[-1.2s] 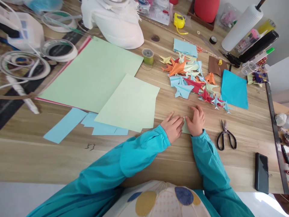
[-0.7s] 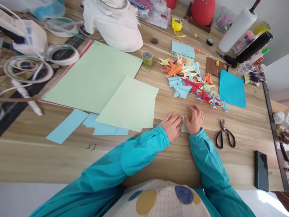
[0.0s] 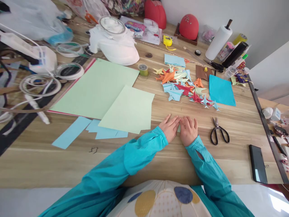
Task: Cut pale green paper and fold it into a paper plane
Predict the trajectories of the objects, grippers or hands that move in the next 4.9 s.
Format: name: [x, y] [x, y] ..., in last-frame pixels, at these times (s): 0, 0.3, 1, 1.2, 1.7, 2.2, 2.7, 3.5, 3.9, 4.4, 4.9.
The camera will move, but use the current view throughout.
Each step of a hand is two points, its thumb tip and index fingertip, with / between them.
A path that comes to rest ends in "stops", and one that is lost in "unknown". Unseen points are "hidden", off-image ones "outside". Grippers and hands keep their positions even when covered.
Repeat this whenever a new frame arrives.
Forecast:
left hand: [177, 130]/[181, 123] [177, 128]/[181, 123] [176, 130]/[180, 123] [175, 129]/[179, 123] [175, 122]/[175, 117] [183, 125]/[175, 131] [182, 123]/[178, 126] [179, 123]/[175, 124] [179, 123]/[176, 124] [178, 121]/[175, 121] [179, 123]/[177, 122]
right hand: [182, 125]/[179, 120] [183, 129]/[181, 125] [180, 130]/[180, 124] [180, 125]/[181, 122] [175, 124]/[177, 121] [182, 123]/[182, 124] [183, 120]/[182, 122] [176, 124]/[177, 128] [177, 124]/[177, 126] [179, 122]/[182, 127] [178, 123]/[179, 125]

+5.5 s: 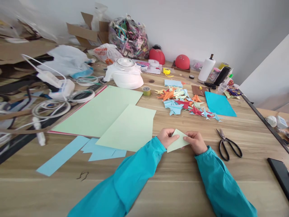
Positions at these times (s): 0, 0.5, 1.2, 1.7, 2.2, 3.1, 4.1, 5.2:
small folded pale green paper: [178, 140] [177, 137] [182, 147] [183, 147] [187, 141] [180, 139] [186, 136] [187, 135]
left hand: [182, 137]/[180, 137] [179, 133]/[178, 134] [183, 143]/[177, 145] [186, 142]/[180, 145] [182, 132]/[175, 145] [183, 136]/[179, 129] [183, 132]/[180, 137] [184, 137]/[178, 142]
right hand: [182, 137]/[181, 140] [189, 133]/[188, 136] [181, 138]/[184, 140] [183, 135]/[186, 139] [190, 130]/[193, 134] [184, 133]/[186, 135] [182, 135]/[182, 134] [181, 138]/[182, 137]

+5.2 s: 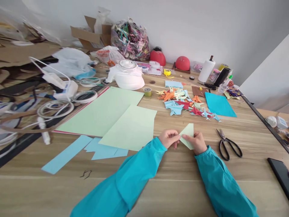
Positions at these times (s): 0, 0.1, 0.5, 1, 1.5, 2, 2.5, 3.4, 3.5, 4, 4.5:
small folded pale green paper: [187, 134] [187, 134] [187, 129] [189, 130] [188, 131] [187, 129] [187, 130] [185, 128] stops
left hand: [185, 136]/[178, 142] [185, 136]/[179, 142] [184, 132]/[181, 140] [187, 138]/[185, 145] [189, 140]/[185, 146] [189, 139]/[185, 146] [189, 138]/[186, 144] [184, 133]/[178, 137] stops
right hand: [182, 137]/[182, 136] [184, 134]/[183, 137] [180, 136]/[179, 136] [182, 135]/[184, 137] [183, 133]/[185, 138] [181, 134]/[182, 136] [184, 132]/[183, 134] [183, 133]/[182, 135] [180, 135]/[180, 139] [179, 136]/[181, 145] [183, 132]/[182, 143]

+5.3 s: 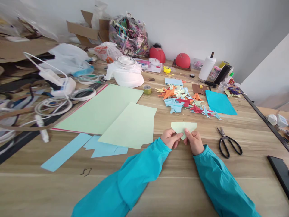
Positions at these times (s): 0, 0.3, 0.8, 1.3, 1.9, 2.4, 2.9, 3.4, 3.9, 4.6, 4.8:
small folded pale green paper: [183, 128] [184, 126] [190, 129] [188, 130] [185, 124] [186, 134] [183, 136] [180, 138] stops
left hand: [186, 133]/[179, 139] [186, 131]/[179, 139] [189, 139]/[182, 143] [186, 134]/[178, 140] [183, 128]/[177, 134] [182, 127]/[180, 130] [182, 130]/[179, 126] [181, 129]/[180, 126] [182, 131]/[180, 127] [184, 133]/[182, 129] [183, 133]/[183, 129]
right hand: [185, 129]/[184, 144] [186, 128]/[184, 143] [183, 131]/[185, 138] [184, 130]/[184, 140] [185, 129]/[184, 138] [188, 128]/[185, 128] [184, 131]/[184, 130] [182, 132]/[182, 132] [183, 132]/[183, 133] stops

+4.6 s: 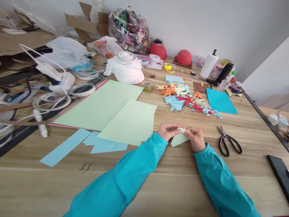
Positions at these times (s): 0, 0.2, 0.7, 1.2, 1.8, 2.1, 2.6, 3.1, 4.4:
left hand: [184, 131]/[183, 127] [183, 131]/[183, 127] [184, 131]/[182, 128] [184, 134]/[181, 130] [183, 131]/[179, 129] [182, 131]/[179, 129] [183, 130]/[179, 127] [178, 122]/[179, 126] [182, 129]/[181, 129]

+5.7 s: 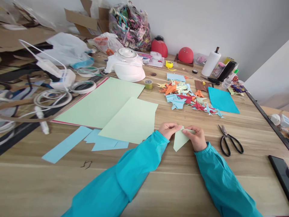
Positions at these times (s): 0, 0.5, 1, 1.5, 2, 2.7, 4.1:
left hand: [183, 126]/[180, 132] [182, 125]/[179, 129] [185, 129]/[181, 132] [185, 131]/[181, 133] [183, 125]/[179, 132] [183, 124]/[177, 133] [186, 130]/[178, 135]
right hand: [182, 132]/[183, 132] [183, 131]/[184, 131] [181, 132]/[182, 133] [179, 135]/[181, 136] [180, 134]/[182, 134] [180, 133]/[182, 134] [180, 136]/[184, 140]

